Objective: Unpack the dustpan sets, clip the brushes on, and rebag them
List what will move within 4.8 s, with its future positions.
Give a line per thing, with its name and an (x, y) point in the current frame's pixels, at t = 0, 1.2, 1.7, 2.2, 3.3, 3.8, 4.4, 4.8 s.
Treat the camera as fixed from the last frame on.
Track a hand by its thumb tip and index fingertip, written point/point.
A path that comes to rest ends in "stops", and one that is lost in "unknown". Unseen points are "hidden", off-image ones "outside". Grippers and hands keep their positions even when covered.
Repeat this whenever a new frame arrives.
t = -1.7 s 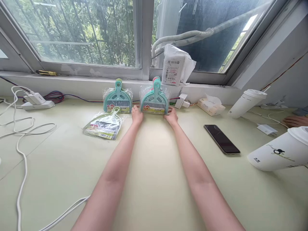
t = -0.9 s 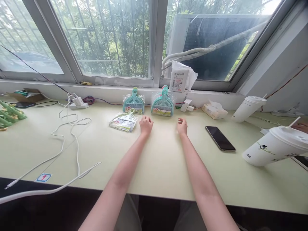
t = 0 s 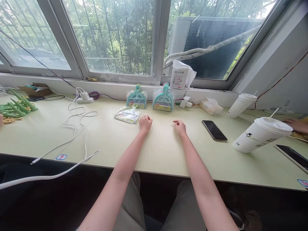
light green dustpan: (128, 115) (157, 122) (162, 128) stops
green brush with grey bristles: (128, 114) (157, 122) (162, 128) stops
clear plastic bag: (128, 116) (156, 123) (162, 130) stops
colorful paper label card: (126, 119) hidden (165, 135) stops
left hand: (150, 119)/(150, 121) (167, 128)/(167, 125) (166, 122)/(168, 124) stops
right hand: (176, 125)/(173, 123) (170, 122)/(168, 122) (167, 122)/(167, 121) (166, 123)/(167, 123) (167, 123)/(167, 124) (167, 121)/(166, 122) (168, 123)/(167, 124) (168, 123)/(167, 124)

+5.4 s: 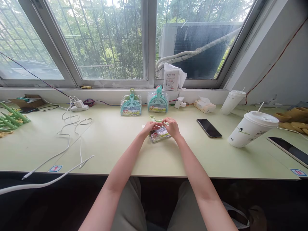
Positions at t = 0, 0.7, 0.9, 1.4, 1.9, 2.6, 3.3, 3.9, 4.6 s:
left hand: (159, 124)/(162, 125) (159, 124)/(162, 125) (158, 123)/(162, 125) (159, 124)/(162, 125) (160, 125)/(162, 127) (165, 121)/(163, 123) (186, 180)/(183, 178) (194, 189)/(183, 177) unknown
right hand: (163, 123)/(162, 124) (163, 124)/(162, 125) (162, 123)/(161, 123) (162, 124)/(162, 125) (162, 125)/(163, 127) (166, 118)/(167, 118) (167, 124)/(166, 123) stops

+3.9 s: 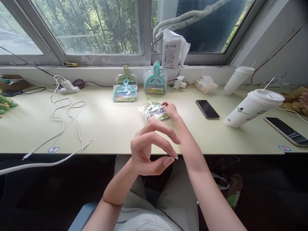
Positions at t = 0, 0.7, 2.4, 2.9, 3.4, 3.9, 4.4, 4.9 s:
light green dustpan: (154, 111) (154, 111) (154, 111) (154, 111) (154, 111) (154, 111) (154, 111) (155, 104)
green brush with grey bristles: (154, 110) (154, 110) (154, 110) (154, 110) (154, 110) (154, 110) (154, 111) (155, 102)
clear plastic bag: (154, 112) (154, 112) (154, 112) (154, 112) (154, 112) (154, 112) (154, 113) (155, 106)
colorful paper label card: (159, 117) (159, 117) (159, 117) (159, 117) (159, 117) (159, 117) (158, 117) (158, 111)
right hand: (163, 106)/(161, 106) (163, 107)/(161, 106) (167, 110)/(163, 102) (167, 109)/(163, 102) (165, 108)/(162, 102) (164, 108)/(161, 103) (164, 108)/(166, 108) (167, 97)/(165, 98)

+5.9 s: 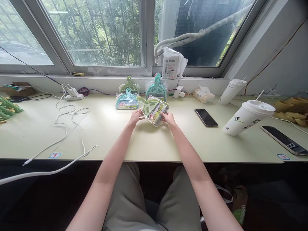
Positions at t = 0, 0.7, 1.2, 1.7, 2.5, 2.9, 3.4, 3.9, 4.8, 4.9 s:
light green dustpan: (154, 110) (155, 108) (161, 105) (154, 109) (155, 120) (151, 119) (150, 122) stops
green brush with grey bristles: (154, 110) (155, 108) (162, 105) (155, 108) (152, 119) (173, 110) (173, 123) (172, 124) stops
clear plastic bag: (153, 111) (149, 107) (108, 97) (99, 124) stops
colorful paper label card: (158, 114) (158, 114) (167, 110) (160, 110) (194, 118) stops
left hand: (142, 108)/(144, 112) (140, 108)/(142, 104) (106, 111)/(106, 108) (146, 110)/(149, 110) (148, 111)/(152, 112) (140, 112)/(142, 115) (133, 109)/(134, 110) (134, 107)/(135, 105) (155, 113)/(157, 117) (154, 113)/(156, 117)
right hand: (159, 112)/(160, 113) (159, 112)/(161, 113) (168, 109)/(170, 107) (163, 110)/(163, 109) (154, 113)/(155, 115) (173, 102)/(171, 108) (175, 107)/(175, 112) (167, 112)/(169, 116) stops

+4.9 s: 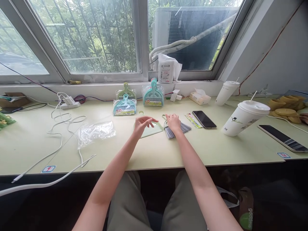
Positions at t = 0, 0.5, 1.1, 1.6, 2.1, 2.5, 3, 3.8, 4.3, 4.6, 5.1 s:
light green dustpan: (150, 129) (150, 129) (150, 129) (147, 124) (162, 133) (162, 133) (161, 130) (160, 128) (161, 127) (165, 126) (163, 124)
green brush with grey bristles: (170, 128) (170, 128) (168, 130) (166, 124) (163, 128) (162, 130) (161, 128) (161, 126) (161, 125) (166, 124) (164, 122)
left hand: (152, 118)/(154, 121) (155, 120)/(155, 121) (131, 115)/(133, 117) (140, 123)/(139, 119) (146, 124)/(148, 116) (149, 127)/(151, 118) (144, 125)/(148, 122) (146, 125)/(149, 124) (145, 121)/(148, 115) (138, 116)/(139, 116) (143, 121)/(145, 120)
right hand: (167, 114)/(167, 118) (165, 116)/(166, 119) (165, 124)/(164, 118) (165, 119)/(164, 113) (157, 124)/(155, 117) (157, 127)/(154, 117) (154, 125)/(155, 119) (156, 125)/(154, 122) (155, 123)/(155, 119) (160, 121)/(160, 118) (160, 117)/(160, 114)

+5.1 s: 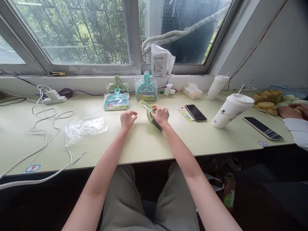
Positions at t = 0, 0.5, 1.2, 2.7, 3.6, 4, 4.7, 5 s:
light green dustpan: (155, 117) (154, 119) (154, 119) (145, 114) (124, 111) (129, 112) (136, 113) (138, 112)
green brush with grey bristles: (156, 116) (155, 117) (155, 117) (147, 115) (125, 112) (129, 113) (136, 113) (139, 112)
colorful paper label card: (185, 114) (185, 114) (185, 114) (185, 114) (185, 115) (152, 116) (152, 101) (141, 117)
left hand: (136, 116)/(138, 115) (140, 117)/(140, 117) (138, 116)/(139, 117) (141, 111)/(145, 108) (120, 112)/(120, 111) (126, 114)/(123, 110) (131, 110)/(131, 109) (138, 111)/(136, 109)
right hand: (153, 112)/(153, 109) (152, 113)/(151, 110) (151, 114)/(151, 110) (148, 110)/(151, 107) (170, 112)/(175, 109) (153, 114)/(155, 109) (152, 104)/(154, 98) (140, 116)/(142, 108)

